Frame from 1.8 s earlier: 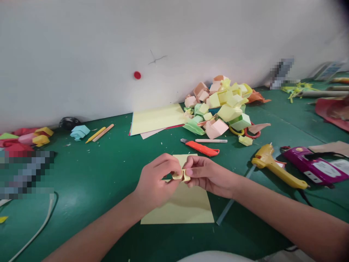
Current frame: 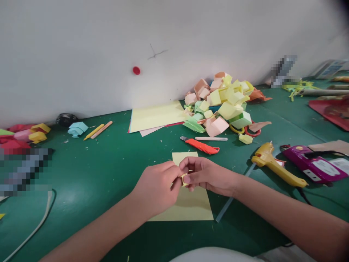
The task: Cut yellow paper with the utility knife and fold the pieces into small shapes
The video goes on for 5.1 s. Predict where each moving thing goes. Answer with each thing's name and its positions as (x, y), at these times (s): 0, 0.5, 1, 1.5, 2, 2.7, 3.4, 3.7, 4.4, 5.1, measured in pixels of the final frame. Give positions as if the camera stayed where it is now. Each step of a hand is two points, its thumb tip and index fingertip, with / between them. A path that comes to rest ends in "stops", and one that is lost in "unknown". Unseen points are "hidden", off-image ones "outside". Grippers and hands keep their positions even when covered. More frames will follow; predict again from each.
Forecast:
small folded yellow paper box: (184, 179) (181, 176) (180, 168) (182, 172) (184, 175) (183, 175) (180, 168) (181, 170) (184, 173) (168, 155)
left hand: (176, 175)/(178, 183) (175, 176)/(172, 183) (179, 174)/(170, 176) (181, 175)/(184, 172) (179, 179)/(185, 175) (181, 178)/(184, 173) (177, 172)/(180, 165) (179, 175)/(183, 168) (179, 175)/(187, 173) (167, 160)/(170, 152)
right hand: (184, 181)/(181, 170) (183, 181)/(179, 172) (182, 171)/(180, 165) (186, 173)/(192, 181) (191, 174)/(202, 179) (183, 177)/(188, 182) (184, 168)/(183, 173) (187, 172)/(183, 174) (190, 174)/(199, 177) (189, 170)/(191, 175)

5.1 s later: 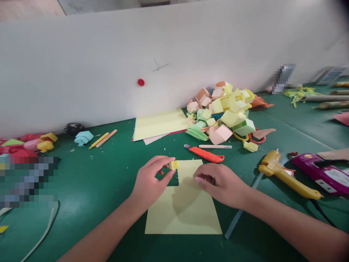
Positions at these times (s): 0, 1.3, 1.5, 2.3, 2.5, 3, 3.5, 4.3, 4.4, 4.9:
small folded yellow paper box: (174, 165) (120, 164) stops
L-shaped yellow paper sheet: (187, 202) (187, 202) (187, 202) (176, 189) (175, 190) (182, 190) stops
left hand: (172, 169)/(175, 161) (121, 163)/(120, 153) (146, 179)/(147, 164) (155, 184)/(155, 176) (155, 180)/(150, 161) (177, 226)/(173, 174) (171, 219)/(183, 188) (166, 215)/(187, 196) (167, 217)/(187, 195) (166, 214)/(176, 197)
right hand: (196, 179)/(198, 185) (197, 189)/(189, 186) (198, 187)/(188, 184) (197, 189)/(186, 183) (196, 191)/(186, 185) (197, 194)/(188, 191) (197, 193)/(189, 192) (196, 192)/(181, 181) (196, 190)/(184, 187) (196, 188)/(190, 192)

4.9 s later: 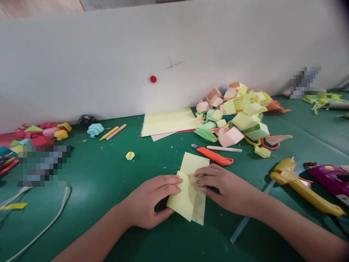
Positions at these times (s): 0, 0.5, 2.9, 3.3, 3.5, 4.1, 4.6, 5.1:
L-shaped yellow paper sheet: (190, 188) (191, 187) (177, 182) (178, 183) (180, 185) (180, 182) (185, 181) (187, 181)
left hand: (171, 209)/(182, 193) (172, 208)/(188, 193) (152, 169)/(155, 154) (156, 171)/(162, 158) (158, 174)/(168, 166) (153, 170)/(154, 166) (160, 178)/(168, 174) (171, 196)/(181, 191)
right hand: (203, 187)/(196, 190) (205, 187)/(188, 177) unknown

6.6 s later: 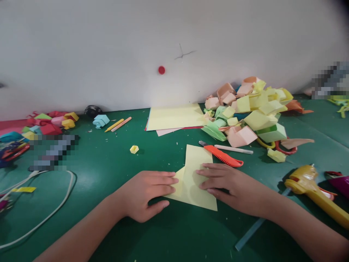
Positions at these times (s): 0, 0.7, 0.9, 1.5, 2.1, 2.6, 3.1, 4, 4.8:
left hand: (167, 202)/(179, 195) (167, 196)/(182, 185) (166, 188)/(178, 170) (159, 179)/(170, 179) (181, 170)/(186, 158) (181, 175)/(180, 162) (169, 189)/(175, 170) (167, 191)/(176, 171) (168, 193)/(178, 174)
right hand: (209, 190)/(199, 189) (209, 191)/(199, 190) (209, 191)/(199, 191) (209, 191)/(199, 191) (207, 189)/(197, 187) (200, 199)/(185, 183) stops

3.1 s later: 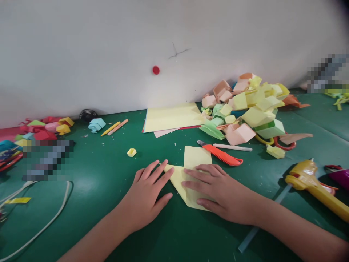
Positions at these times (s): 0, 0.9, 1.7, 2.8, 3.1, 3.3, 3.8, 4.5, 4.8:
left hand: (169, 192)/(174, 172) (167, 194)/(175, 174) (168, 196)/(178, 176) (170, 200)/(176, 177) (170, 205)/(176, 177) (171, 205)/(179, 179) (164, 190)/(171, 175) (161, 189)/(171, 179) (161, 190)/(171, 180)

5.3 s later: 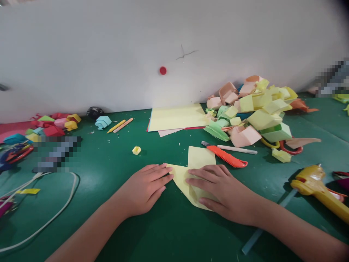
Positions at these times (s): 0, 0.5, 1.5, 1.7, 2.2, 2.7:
left hand: (163, 186)/(177, 178) (163, 185)/(175, 178) (161, 188)/(175, 181) (160, 187)/(175, 179) (155, 172)/(167, 165) (162, 183)/(172, 177)
right hand: (202, 199)/(188, 183) (202, 200)/(188, 183) (182, 194)/(178, 189) (195, 210)/(187, 205) (198, 218)/(184, 203) (206, 215)/(191, 209)

